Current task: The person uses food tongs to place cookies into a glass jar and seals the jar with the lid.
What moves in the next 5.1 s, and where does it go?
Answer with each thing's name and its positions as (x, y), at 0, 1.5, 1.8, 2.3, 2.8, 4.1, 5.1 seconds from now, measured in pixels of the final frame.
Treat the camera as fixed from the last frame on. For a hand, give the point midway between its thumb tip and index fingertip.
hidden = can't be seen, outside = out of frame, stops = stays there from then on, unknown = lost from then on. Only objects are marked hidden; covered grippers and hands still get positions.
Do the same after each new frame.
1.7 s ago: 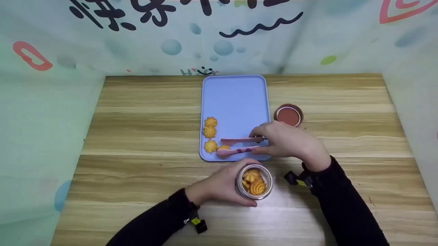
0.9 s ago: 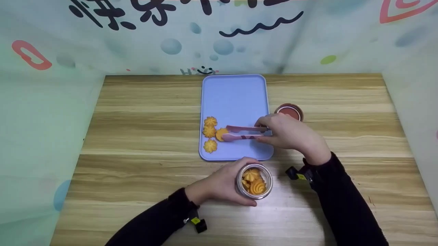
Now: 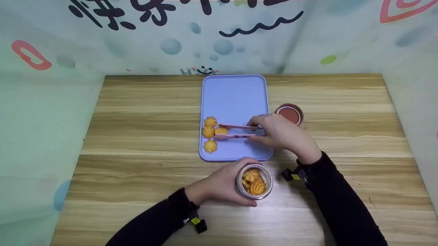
pink food tongs: (246, 132) (290, 168) (288, 172) (283, 174) (286, 172) (245, 136) (236, 143)
golden swirl cookie: (221, 133) (258, 175) (255, 177) (251, 179) (246, 182) stops
right hand: (248, 129) (298, 164) (292, 169) (287, 172) (291, 169) (250, 134) (237, 139)

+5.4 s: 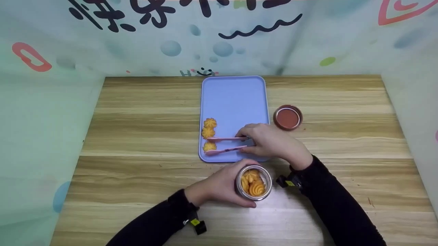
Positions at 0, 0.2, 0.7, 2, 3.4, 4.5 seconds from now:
pink food tongs: (236, 144) (237, 144) (243, 145) (257, 133) (254, 141) (262, 122)
golden swirl cookie: (209, 147) (211, 147) (217, 150) (231, 136) (229, 146) (242, 121)
right hand: (238, 140) (239, 140) (247, 140) (260, 128) (257, 135) (267, 121)

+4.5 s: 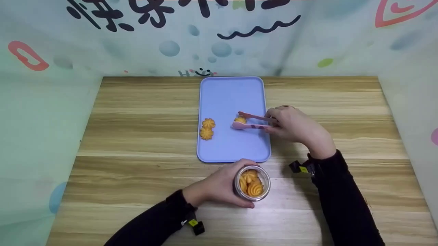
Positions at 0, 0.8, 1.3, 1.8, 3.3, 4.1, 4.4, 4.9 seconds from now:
pink food tongs: (261, 122) (270, 121) (290, 159) (288, 172) (285, 174) (284, 183) (281, 181) (281, 176)
golden swirl cookie: (240, 121) (242, 120) (251, 164) (257, 176) (255, 175) (252, 183) (251, 182) (255, 177)
right hand: (266, 121) (275, 121) (296, 159) (293, 172) (293, 173) (289, 182) (287, 179) (288, 175)

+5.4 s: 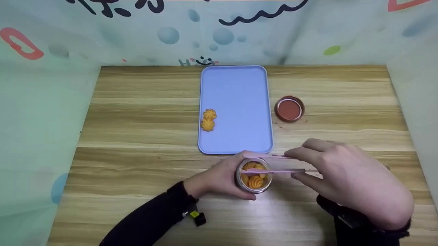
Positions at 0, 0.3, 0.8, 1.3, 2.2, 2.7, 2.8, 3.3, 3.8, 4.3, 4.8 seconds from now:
pink food tongs: (282, 164) (261, 136) (235, 122) (232, 127) (246, 117) (276, 116) (285, 121) (292, 154) (288, 156) (283, 157) (284, 161)
golden swirl cookie: (207, 124) (207, 124) (207, 124) (207, 125) (220, 115) (241, 117) (245, 124) (256, 161) (253, 163) stops
right hand: (288, 160) (268, 133) (237, 119) (233, 123) (250, 114) (283, 115) (292, 120) (298, 152) (288, 156) (287, 155) (291, 160)

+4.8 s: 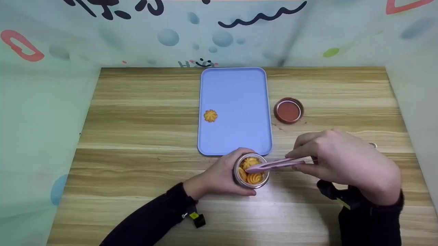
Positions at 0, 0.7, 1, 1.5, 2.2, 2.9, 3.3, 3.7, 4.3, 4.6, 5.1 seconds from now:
pink food tongs: (283, 163) (267, 137) (248, 118) (235, 120) (234, 121) (245, 120) (240, 114) (233, 120) (255, 115) (256, 119) (258, 119)
golden swirl cookie: (210, 115) (210, 115) (210, 115) (210, 115) (209, 115) (215, 116) (215, 118) (218, 117) (238, 118) stops
right hand: (289, 162) (272, 134) (252, 116) (238, 117) (238, 119) (250, 118) (244, 113) (238, 117) (257, 112) (259, 115) (262, 118)

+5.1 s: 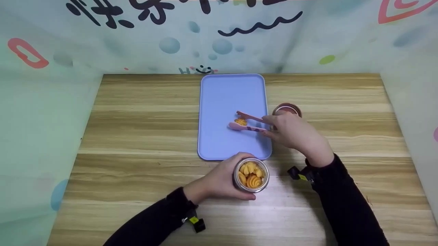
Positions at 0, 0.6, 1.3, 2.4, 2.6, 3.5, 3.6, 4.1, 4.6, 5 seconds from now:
pink food tongs: (257, 124) (262, 120) (260, 127) (258, 123) (255, 126) (258, 128) (259, 127) (264, 122) (299, 149) (290, 172)
golden swirl cookie: (240, 123) (241, 123) (239, 124) (239, 127) (240, 127) (242, 129) (242, 129) (241, 123) (261, 146) (259, 173)
right hand: (261, 123) (270, 120) (266, 128) (265, 123) (261, 125) (265, 129) (266, 128) (271, 124) (306, 149) (296, 170)

